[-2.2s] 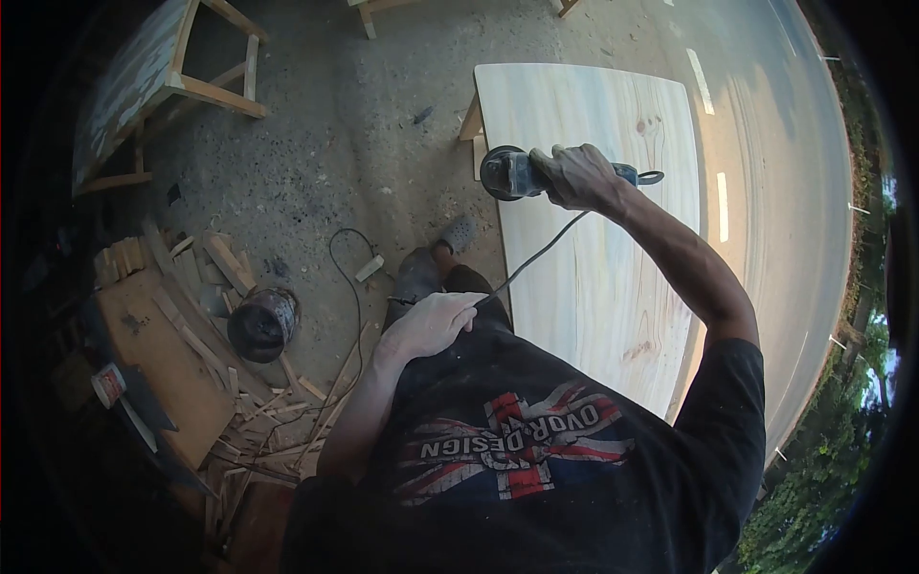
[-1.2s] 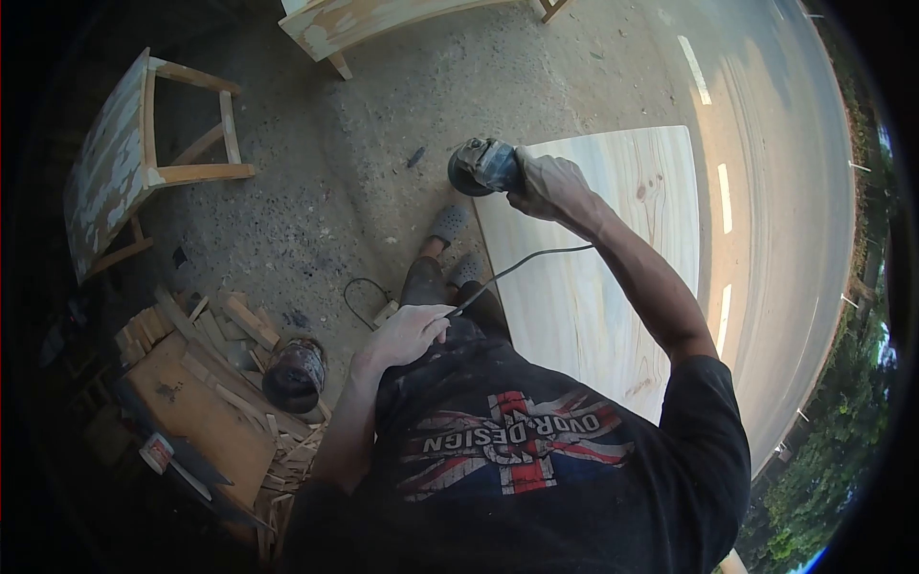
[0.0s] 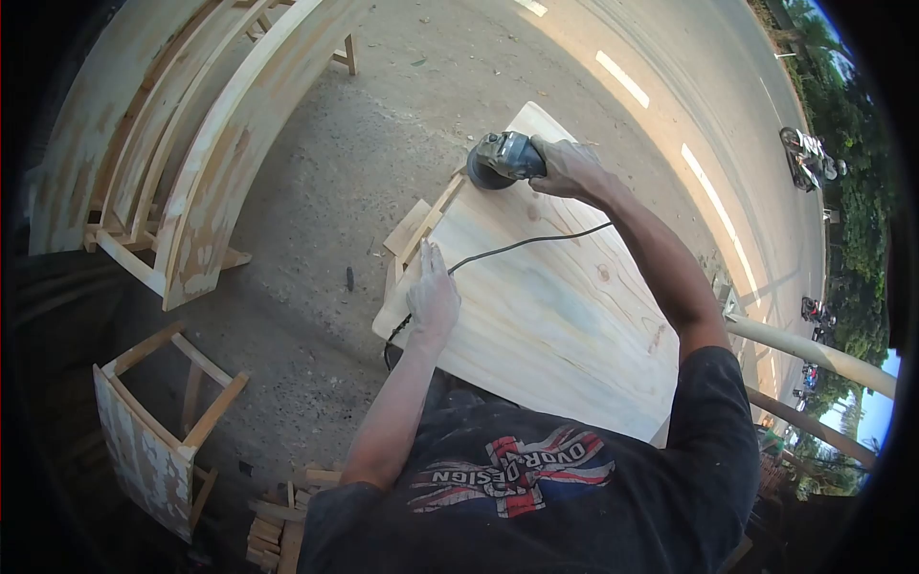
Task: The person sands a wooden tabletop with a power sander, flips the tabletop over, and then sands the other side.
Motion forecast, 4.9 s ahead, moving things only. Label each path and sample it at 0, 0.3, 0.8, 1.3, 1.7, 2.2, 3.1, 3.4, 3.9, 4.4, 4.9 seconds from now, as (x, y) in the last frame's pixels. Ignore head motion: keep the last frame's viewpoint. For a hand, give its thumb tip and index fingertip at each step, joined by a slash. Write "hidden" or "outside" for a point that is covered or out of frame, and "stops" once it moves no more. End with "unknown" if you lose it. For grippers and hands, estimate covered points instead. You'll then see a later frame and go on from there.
corded power disc sander: (514, 158) (542, 117) (570, 120) (609, 161) (653, 221) (692, 286) (717, 341) (713, 349) (701, 366) (681, 399) (658, 434)
left hand: (449, 277)/(430, 246) (467, 264)/(451, 234) (466, 263)/(451, 242) (485, 285)/(472, 270) (569, 325)/(559, 316) (636, 368)/(627, 361) (658, 396)/(649, 390) (659, 393)/(650, 389) (648, 391)/(638, 385) (635, 404)/(625, 397) (633, 413)/(622, 405)
right hand: (539, 180)/(538, 158) (558, 140)/(559, 118) (565, 136)/(575, 124) (603, 174)/(610, 163) (650, 234)/(656, 225) (690, 296)/(695, 288) (715, 345)/(719, 342) (713, 347)/(713, 351) (703, 361)/(699, 368) (683, 393)/(679, 400) (661, 429)/(655, 434)

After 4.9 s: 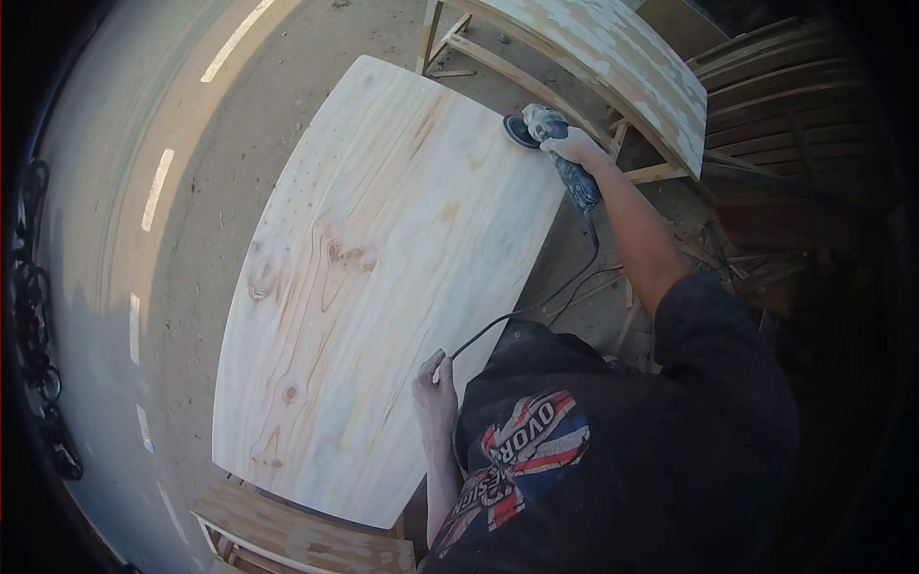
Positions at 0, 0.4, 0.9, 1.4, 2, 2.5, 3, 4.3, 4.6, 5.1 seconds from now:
corded power disc sander: (553, 142) (591, 174) (632, 210) (601, 176) (592, 206) (566, 264) (523, 358) (602, 186) (590, 179) (512, 282)
left hand: (446, 357)/(441, 353) (457, 364)/(451, 360) (504, 432)/(501, 423) (573, 373)/(569, 365) (566, 401)/(556, 394) (544, 442)/(534, 434) (525, 479)/(515, 471) (583, 355)/(571, 349) (603, 274)/(587, 271) (540, 277)/(530, 280)
right hand: (540, 146)/(553, 142) (579, 173)/(595, 173) (625, 211)/(623, 210) (602, 186)/(607, 164) (591, 225)/(602, 204) (569, 285)/(580, 259) (533, 374)/(541, 348) (602, 210)/(611, 192) (596, 203)/(601, 179) (541, 299)/(534, 268)

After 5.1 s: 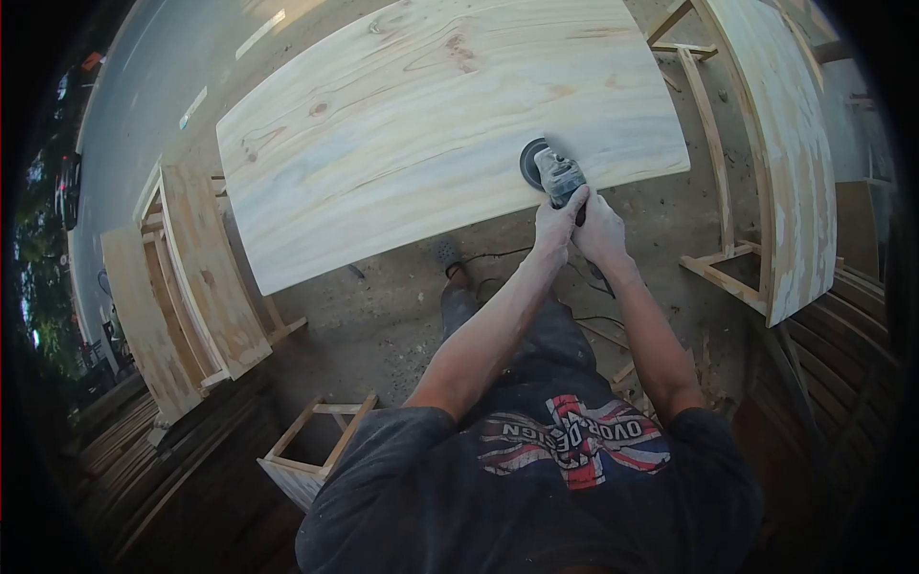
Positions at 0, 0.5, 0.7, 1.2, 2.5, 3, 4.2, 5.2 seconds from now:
corded power disc sander: (560, 178) (369, 234) (340, 241) (444, 208) (296, 257) (383, 205) (351, 218) (379, 175)
left hand: (586, 188)/(576, 196) (377, 229)/(390, 231) (351, 233)/(361, 236) (465, 207)/(468, 215) (299, 249)/(314, 250) (399, 201)/(408, 207) (364, 218)/(375, 222) (395, 168)/(407, 176)
right hand: (570, 219)/(588, 192) (388, 270)/(392, 221) (362, 272)/(367, 231) (468, 248)/(480, 210) (315, 281)/(318, 245) (404, 244)/(416, 204) (368, 255)/(379, 213) (398, 207)/(411, 170)

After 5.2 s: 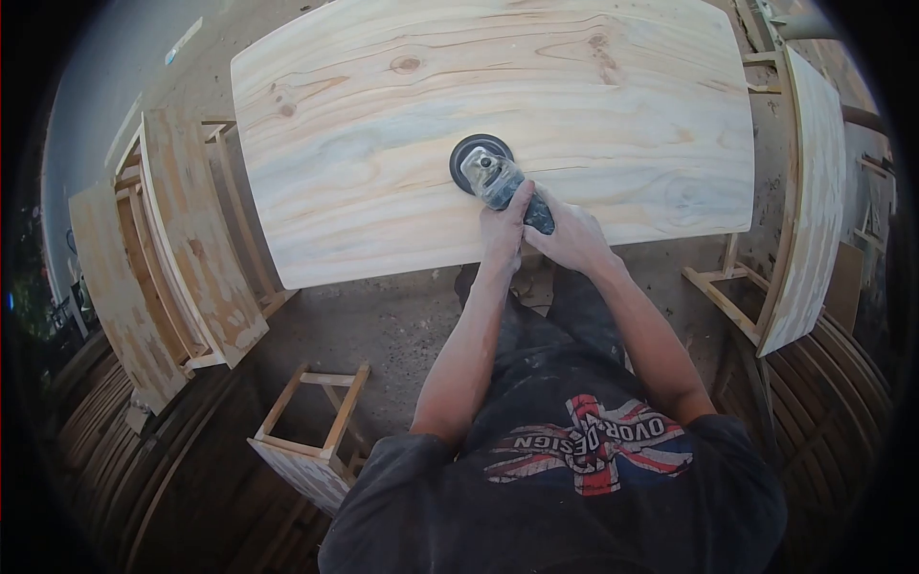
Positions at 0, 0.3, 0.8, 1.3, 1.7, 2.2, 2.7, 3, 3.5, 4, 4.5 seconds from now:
corded power disc sander: (497, 181) (607, 169) (509, 170) (361, 174) (470, 149) (418, 152) (439, 128) (527, 126) (367, 167) (577, 151) (703, 184)
left hand: (528, 183)/(528, 188) (635, 188)/(624, 192) (538, 177)/(532, 181) (378, 170)/(387, 173) (496, 153)/(499, 161) (444, 159)/(447, 163) (464, 130)/(468, 138) (559, 140)/(552, 147) (391, 168)/(395, 165) (605, 168)/(599, 172) (721, 204)/(707, 204)
right hand: (525, 231)/(536, 184) (620, 224)/(632, 189) (527, 223)/(539, 180) (386, 215)/(393, 167) (494, 203)/(505, 161) (438, 203)/(454, 158) (462, 177)/(477, 135) (538, 184)/(554, 151) (395, 212)/(406, 162) (593, 206)/(606, 170) (698, 225)/(708, 210)

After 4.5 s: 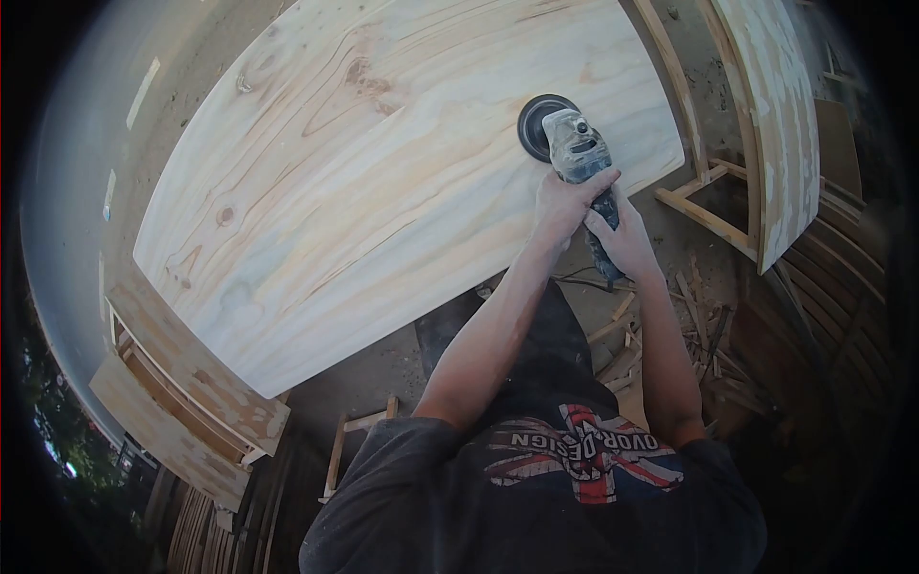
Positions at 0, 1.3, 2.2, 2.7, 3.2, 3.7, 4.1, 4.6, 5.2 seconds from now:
corded power disc sander: (577, 152) (573, 211) (597, 172) (603, 157) (285, 264) (254, 241) (337, 139) (225, 247) (291, 136)
left hand: (608, 171)/(595, 173) (605, 219)/(597, 217) (630, 186)/(618, 184) (639, 182)/(623, 182) (293, 262)/(305, 252) (259, 236)/(273, 228) (356, 135)/(372, 137) (231, 242)/(245, 232) (304, 137)/(325, 139)
right hand: (585, 212)/(602, 177) (613, 263)/(611, 214) (628, 231)/(627, 188) (617, 220)/(624, 185) (317, 303)/(323, 247) (284, 274)/(295, 219) (370, 191)/(383, 143) (249, 281)/(254, 229) (315, 187)/(331, 145)

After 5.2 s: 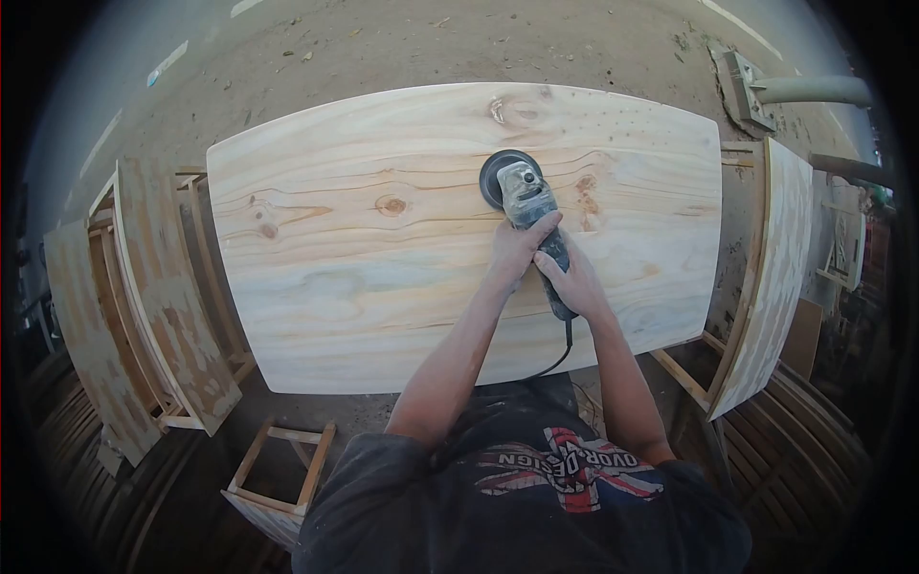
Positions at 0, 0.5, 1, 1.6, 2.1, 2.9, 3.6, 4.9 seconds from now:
corded power disc sander: (527, 198) (375, 213) (307, 270) (408, 256) (285, 319) (343, 331) (375, 354) (327, 380)
left hand: (554, 216)/(548, 220) (394, 221)/(401, 218) (318, 274)/(331, 269) (427, 277)/(427, 263) (295, 325)/(305, 314) (359, 343)/(366, 330) (395, 368)/(398, 358) (338, 391)/(341, 372)
right hand: (537, 257)/(547, 227) (395, 266)/(413, 221) (331, 316)/(346, 264) (410, 308)/(426, 284) (312, 358)/(318, 307) (362, 377)/(375, 333) (397, 399)/(412, 356) (349, 422)/(363, 380)

